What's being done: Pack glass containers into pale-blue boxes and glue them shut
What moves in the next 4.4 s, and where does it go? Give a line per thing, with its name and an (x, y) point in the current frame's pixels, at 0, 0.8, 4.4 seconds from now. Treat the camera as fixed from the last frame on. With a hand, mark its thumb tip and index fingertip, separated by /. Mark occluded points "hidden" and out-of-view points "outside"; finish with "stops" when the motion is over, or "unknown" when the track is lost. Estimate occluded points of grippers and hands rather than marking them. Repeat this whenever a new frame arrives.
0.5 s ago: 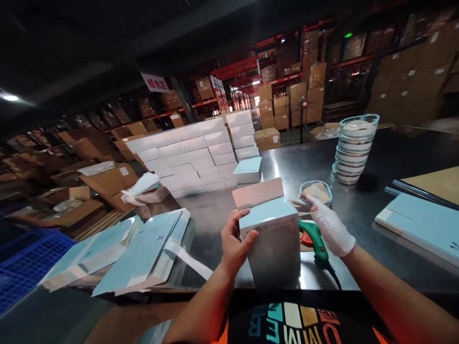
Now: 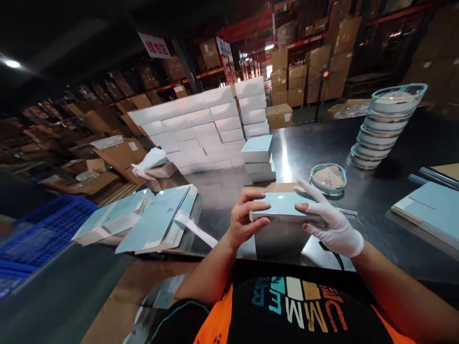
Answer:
pale-blue box: (281, 210) (246, 157) (280, 219)
left hand: (270, 221)/(267, 205) (232, 192)/(210, 170) (268, 210)/(264, 201)
right hand: (302, 221)/(296, 207) (333, 182)/(336, 187) (310, 193)/(303, 187)

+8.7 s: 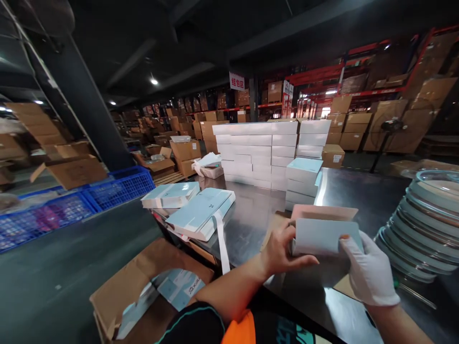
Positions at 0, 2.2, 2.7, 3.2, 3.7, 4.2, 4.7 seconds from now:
pale-blue box: (326, 244) (320, 269) (329, 276) (334, 260) (303, 219) (302, 223) (319, 262)
lidded glass container: (441, 189) (441, 189) (441, 189) (441, 189) (417, 206) (391, 224) (359, 247)
left hand: (317, 270)/(304, 234) (305, 232)/(298, 220) (316, 249)/(306, 229) (319, 277)/(334, 247) (284, 232)/(271, 211) (287, 243)/(273, 222) (296, 271)/(283, 240)

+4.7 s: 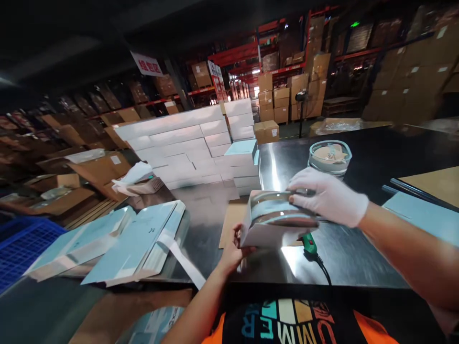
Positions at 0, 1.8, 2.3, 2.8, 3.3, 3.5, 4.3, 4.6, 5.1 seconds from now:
green hot glue gun: (308, 243) hidden hidden (300, 221) stops
pale-blue box: (273, 227) (259, 234) (263, 232) (262, 232) (262, 236) (261, 238) (247, 133) (239, 140) (239, 140)
pale-blue box: (133, 241) (133, 241) (133, 241) (133, 241) (133, 241) (133, 241) (139, 237) (160, 232) (215, 220)
left hand: (255, 247)/(241, 223) (253, 230)/(245, 218) (258, 232)/(250, 221) (247, 228)/(243, 216) (248, 231)/(238, 217) (253, 241)/(251, 225) (154, 212)/(139, 215) unknown

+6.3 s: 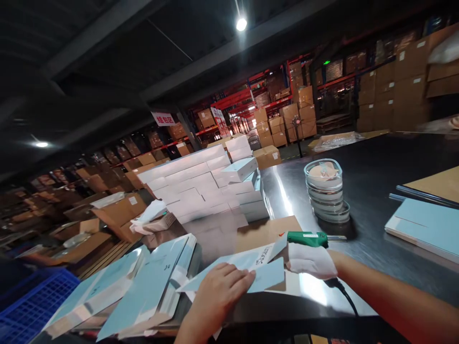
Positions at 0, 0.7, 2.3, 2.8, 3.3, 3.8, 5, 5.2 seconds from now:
pale-blue box: (240, 269) (252, 244) (251, 266) (253, 262) (255, 267) (258, 267) (248, 218) (247, 217)
lidded glass container: (323, 173) (323, 173) (323, 173) (323, 173) (323, 173) (323, 173) (321, 167) (315, 157)
left hand: (247, 281)/(255, 274) (256, 254)/(223, 229) (250, 248)/(241, 235) (259, 254)/(247, 239) (245, 250)/(241, 235) (257, 260)/(246, 241) (238, 248)/(219, 234) (244, 249)/(229, 237)

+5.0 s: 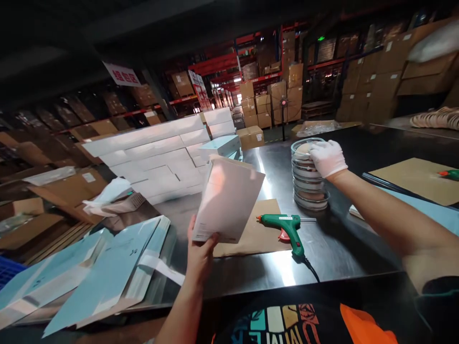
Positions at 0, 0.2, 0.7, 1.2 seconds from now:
pale-blue box: (228, 201) (227, 199) (235, 215) (258, 234)
lidded glass container: (307, 150) (304, 139) (267, 181) (249, 228)
left hand: (216, 230)/(196, 215) (223, 231)/(207, 218) (226, 239)/(204, 226) (256, 261)/(242, 241)
right hand: (311, 154)/(311, 158) (306, 146)/(306, 152) (281, 166)/(279, 170) (271, 235)/(274, 197)

